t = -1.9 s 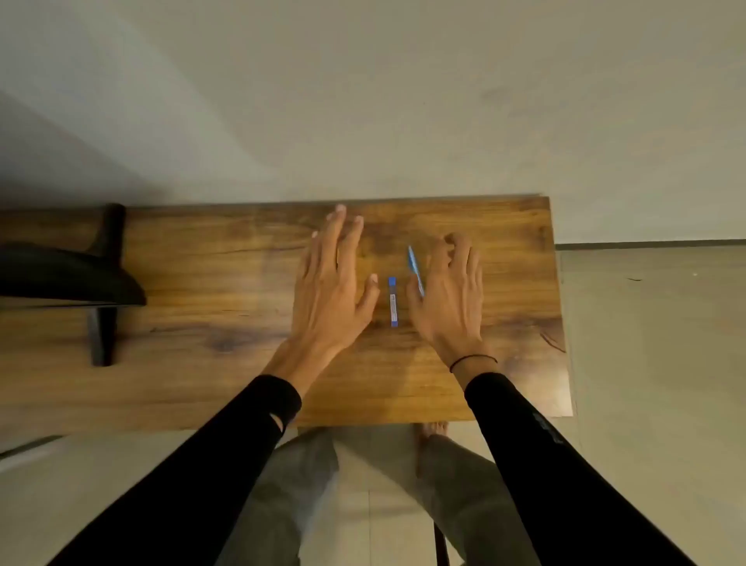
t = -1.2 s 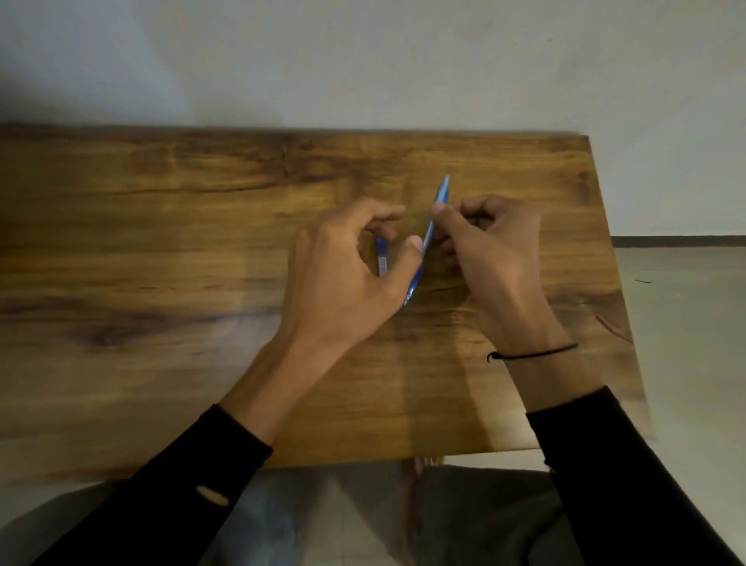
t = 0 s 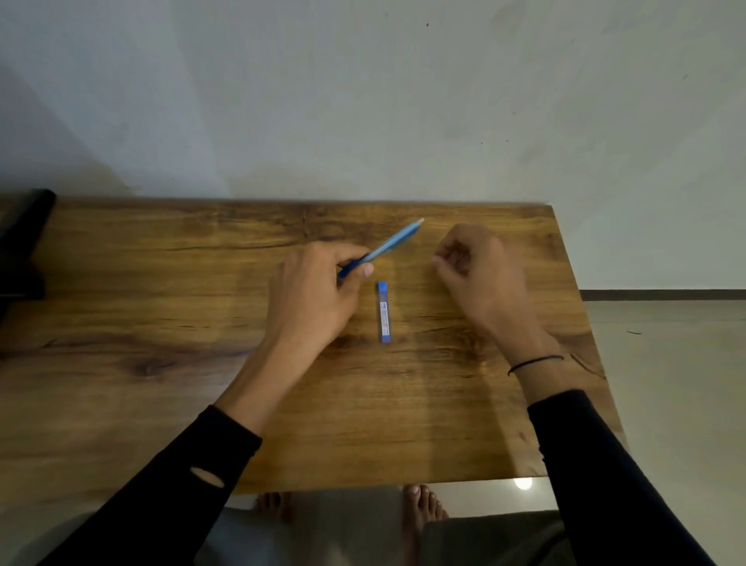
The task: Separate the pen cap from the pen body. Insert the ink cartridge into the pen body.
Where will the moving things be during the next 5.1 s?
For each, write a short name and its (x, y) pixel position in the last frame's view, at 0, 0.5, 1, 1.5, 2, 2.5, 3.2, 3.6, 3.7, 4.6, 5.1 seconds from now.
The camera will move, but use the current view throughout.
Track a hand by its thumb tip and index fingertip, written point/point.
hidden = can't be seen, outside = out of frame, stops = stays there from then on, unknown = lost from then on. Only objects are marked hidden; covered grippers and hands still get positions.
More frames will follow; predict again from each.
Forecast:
blue mechanical pencil body: (377, 252) (383, 256) (386, 268) (354, 291) (372, 285) stops
translucent lead refill tube: (385, 316) (385, 316) (385, 316) (385, 316) (385, 316) (382, 295) (396, 291) (431, 272) (433, 270) (430, 270) (472, 235)
tiny white pencil eraser: (421, 221) (429, 227) hidden hidden hidden hidden hidden hidden hidden hidden (455, 304)
left hand: (371, 261)/(375, 248) (375, 263)/(378, 248) (374, 270)/(378, 261) (345, 280)/(341, 266) (358, 285)/(346, 268) (371, 256)/(368, 265) (373, 241)/(376, 252) (399, 310)/(387, 314) (403, 314)/(383, 317) (303, 240)/(439, 226) (301, 234)/(435, 226)
right hand: (437, 260)/(440, 261) (455, 228)/(454, 225) (469, 230)/(467, 243) (435, 291)/(460, 292) (395, 280)/(429, 295) (378, 300)/(397, 304) (393, 293)/(414, 296) (430, 272)/(446, 275) (430, 270)/(446, 272) (458, 271)/(442, 268) (487, 240)/(479, 230)

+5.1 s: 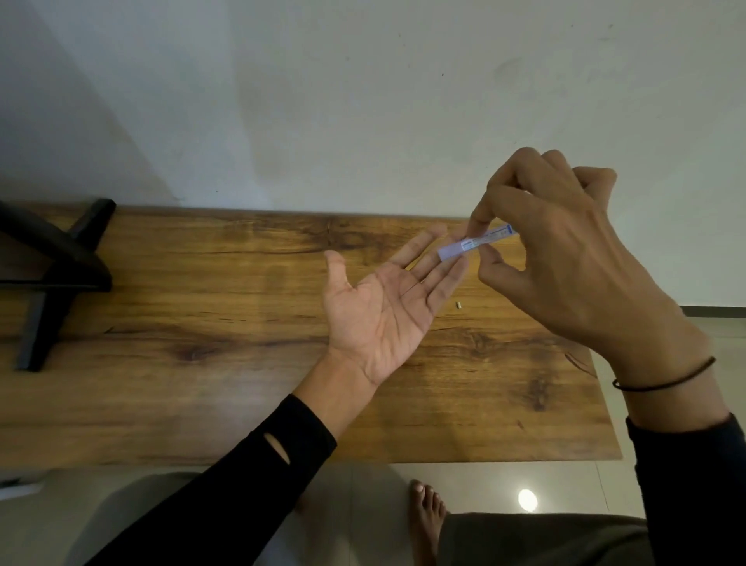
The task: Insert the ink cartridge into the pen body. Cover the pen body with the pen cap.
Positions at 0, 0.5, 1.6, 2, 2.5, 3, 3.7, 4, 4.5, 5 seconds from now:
blue mechanical pencil body: (398, 273) (398, 273) (398, 273) (398, 273) (398, 273) (425, 243) (491, 216) (487, 220) (473, 225) (465, 223)
translucent lead refill tube: (476, 242) (448, 309) (426, 333) stops
thin pencil lead: hidden hidden hidden hidden hidden (476, 200) (477, 173) (474, 176) hidden hidden
left hand: (330, 239)/(445, 235) (281, 214)/(396, 199) (313, 226)/(423, 229) (324, 227)/(424, 235) (398, 228)/(400, 239) (412, 252)/(407, 250) (442, 239)/(456, 230) (443, 237)/(449, 232) (437, 237)/(446, 230) (432, 234)/(440, 224)
right hand: (488, 246)/(481, 237) (455, 316)/(450, 307) (400, 276)/(392, 268) (417, 308)/(399, 284) (436, 230)/(433, 226) (491, 182)/(497, 182) (477, 173)/(480, 174) (473, 178)/(475, 180) (471, 188)/(464, 186) (487, 273)/(484, 273)

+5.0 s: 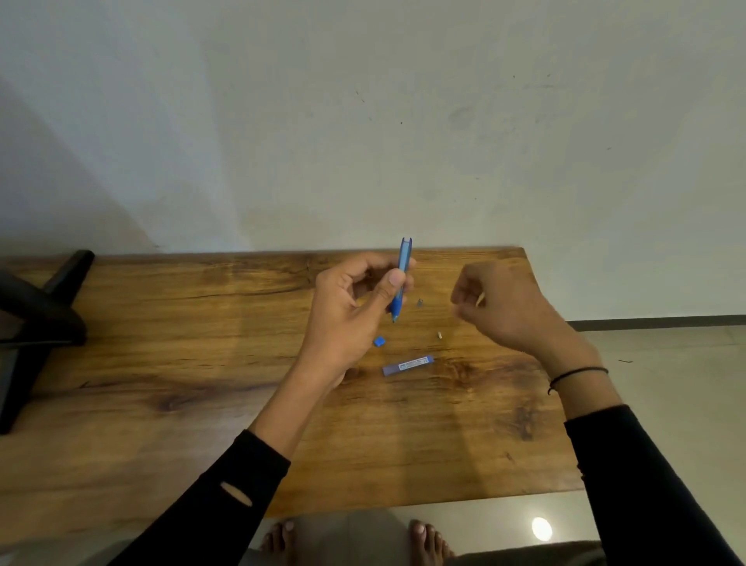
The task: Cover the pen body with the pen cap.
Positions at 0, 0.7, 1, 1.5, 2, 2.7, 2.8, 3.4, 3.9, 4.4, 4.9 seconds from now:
tiny translucent pencil end cap: (420, 302) (420, 302) (420, 302) (420, 302) (420, 302) (420, 302) (420, 302) (420, 302) (417, 278) (413, 244) (416, 251)
tiny white pencil eraser: (439, 335) (440, 288) (440, 263) (430, 252) (419, 237) hidden hidden hidden (409, 242) hidden hidden
left hand: (400, 271)/(407, 262) (398, 271)/(406, 260) (399, 274)/(407, 262) (405, 274)/(412, 264) (405, 277)/(413, 271) (410, 282)/(415, 280) (408, 283)/(411, 279) (404, 283)/(402, 273) (397, 277)/(396, 270) (398, 278)/(397, 273) (400, 284)/(399, 278)
right hand: (461, 303)/(457, 304) (448, 326)/(442, 331) (446, 268)/(452, 262) (424, 235)/(433, 230) (426, 238)/(427, 226) (426, 252)/(425, 245) (425, 250)/(425, 245) (442, 262)/(436, 241) (427, 284)/(420, 284) (421, 243)/(408, 236) (422, 251)/(421, 247)

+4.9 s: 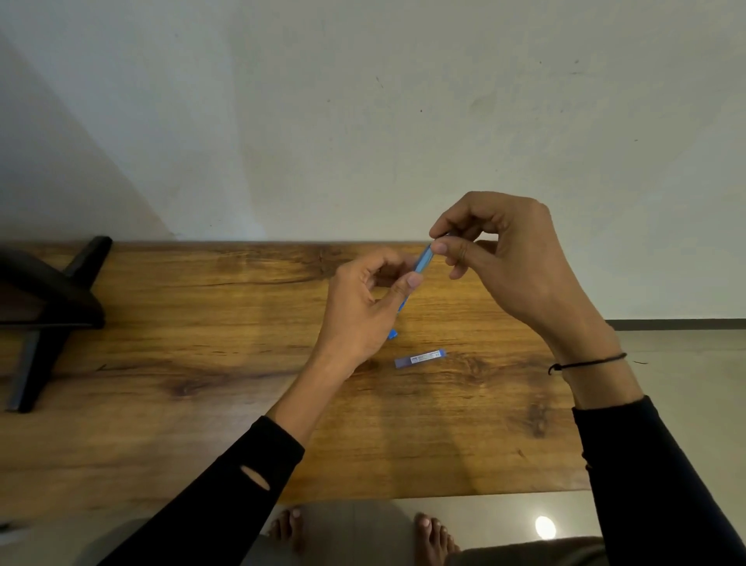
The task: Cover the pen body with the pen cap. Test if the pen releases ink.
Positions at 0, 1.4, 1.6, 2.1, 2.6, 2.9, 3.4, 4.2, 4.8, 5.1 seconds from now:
blue mechanical pencil body: (416, 275) (433, 239) (442, 236) (554, 167) (650, 137) (658, 122) (647, 125) (646, 130) (656, 125) (659, 120)
tiny translucent pencil end cap: (434, 242) hidden (462, 165) (664, 44) outside outside outside outside outside outside
left hand: (415, 276)/(414, 269) (427, 232)/(439, 226) (431, 231)/(449, 225) (398, 193)/(420, 208) (379, 162)/(399, 183) (385, 165)/(402, 187) (388, 167)/(407, 193) (398, 175)/(405, 191) (400, 184)/(400, 194) (399, 183)/(400, 195)
right hand: (439, 243)/(438, 238) (466, 168)/(431, 196) (481, 160)/(434, 177) (638, 44)/(584, 131) outside outside outside/(745, 60) outside outside outside

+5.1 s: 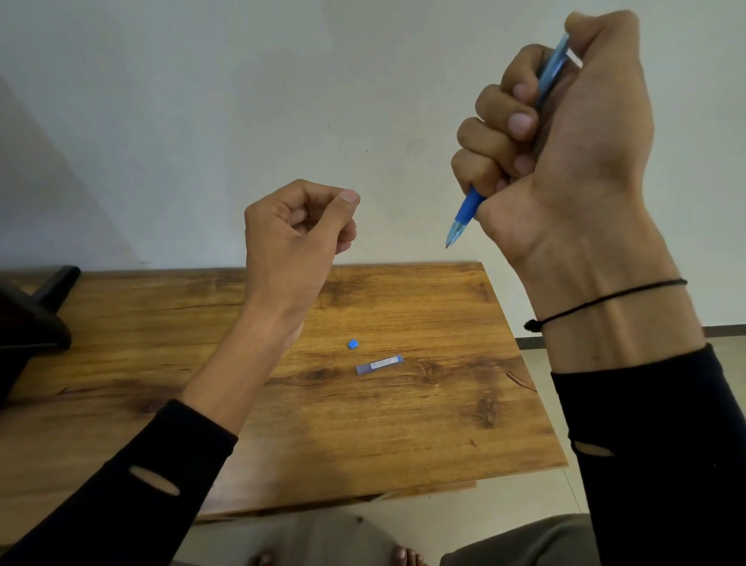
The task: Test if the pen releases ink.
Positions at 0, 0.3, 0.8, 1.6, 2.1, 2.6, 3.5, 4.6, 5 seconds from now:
blue mechanical pencil body: (508, 141) (504, 147) (501, 149) (498, 154) (498, 156) (496, 173) (498, 177) (418, 241) (401, 261)
tiny translucent pencil end cap: (567, 38) (560, 45) (555, 48) (553, 54) (553, 57) (546, 88) (547, 98) (422, 187) (395, 205)
left hand: (345, 198)/(348, 210) (346, 199)/(350, 211) (346, 201)/(350, 211) (350, 204)/(355, 211) (353, 206)/(357, 212) (403, 253)/(402, 231) (429, 277)/(425, 250) (410, 262)/(409, 267) (398, 283)/(390, 292)
right hand: (554, 38)/(539, 104) (551, 42)/(539, 109) (547, 46)/(537, 109) (543, 51)/(533, 113) (543, 55)/(523, 114) (538, 85)/(521, 130) (541, 95)/(522, 138) (429, 162)/(397, 181) (393, 248)/(406, 243)

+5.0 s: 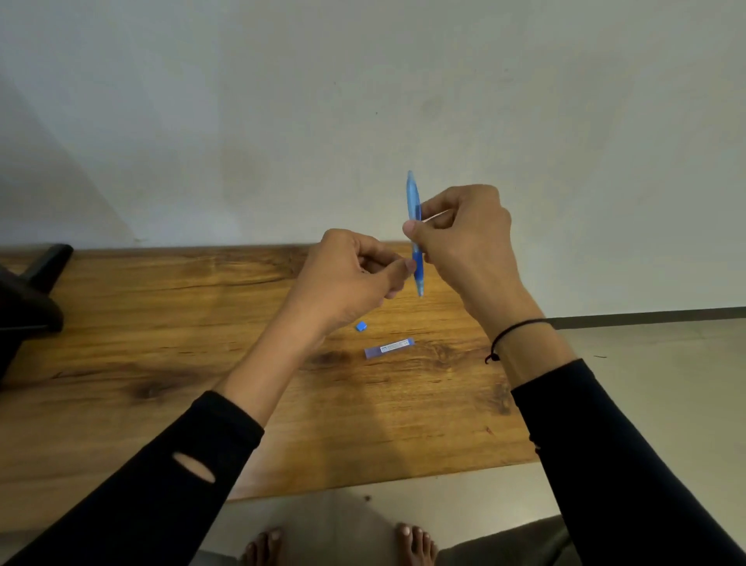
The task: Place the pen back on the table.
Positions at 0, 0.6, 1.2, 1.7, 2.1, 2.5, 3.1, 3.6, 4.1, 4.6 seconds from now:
blue mechanical pencil body: (416, 236) (421, 315) (404, 315) (404, 315) (404, 315) (404, 315) (404, 315) (404, 315) (404, 315) hidden
translucent lead refill tube: (389, 348) (389, 348) (370, 317) (342, 259) (340, 259) (356, 273) (360, 280) (360, 283) (361, 302) (366, 319)
small blue refill tube lid: (361, 326) (361, 326) (361, 326) (361, 326) (373, 290) (387, 250) (377, 260) (368, 258) (363, 278) (363, 300)
tiny translucent pencil end cap: (410, 175) (405, 277) (399, 278) (392, 278) (387, 279) (387, 279) hidden hidden hidden hidden
left hand: (412, 260)/(403, 269) (388, 278)/(379, 284) (360, 264)/(353, 277) (349, 245)/(353, 257) (343, 245)/(349, 257) (367, 269)/(367, 278) (368, 276)/(366, 285) (368, 273)/(369, 285) (363, 293)/(360, 302) (350, 291)/(346, 283)
right hand: (407, 222)/(421, 217) (412, 300)/(424, 282) (372, 321)/(389, 321) (359, 277)/(362, 266) (371, 319)/(365, 320) (396, 249)/(387, 244) (384, 260)/(381, 256) (366, 285)/(367, 252) (368, 327)/(359, 266) (368, 343)/(356, 285)

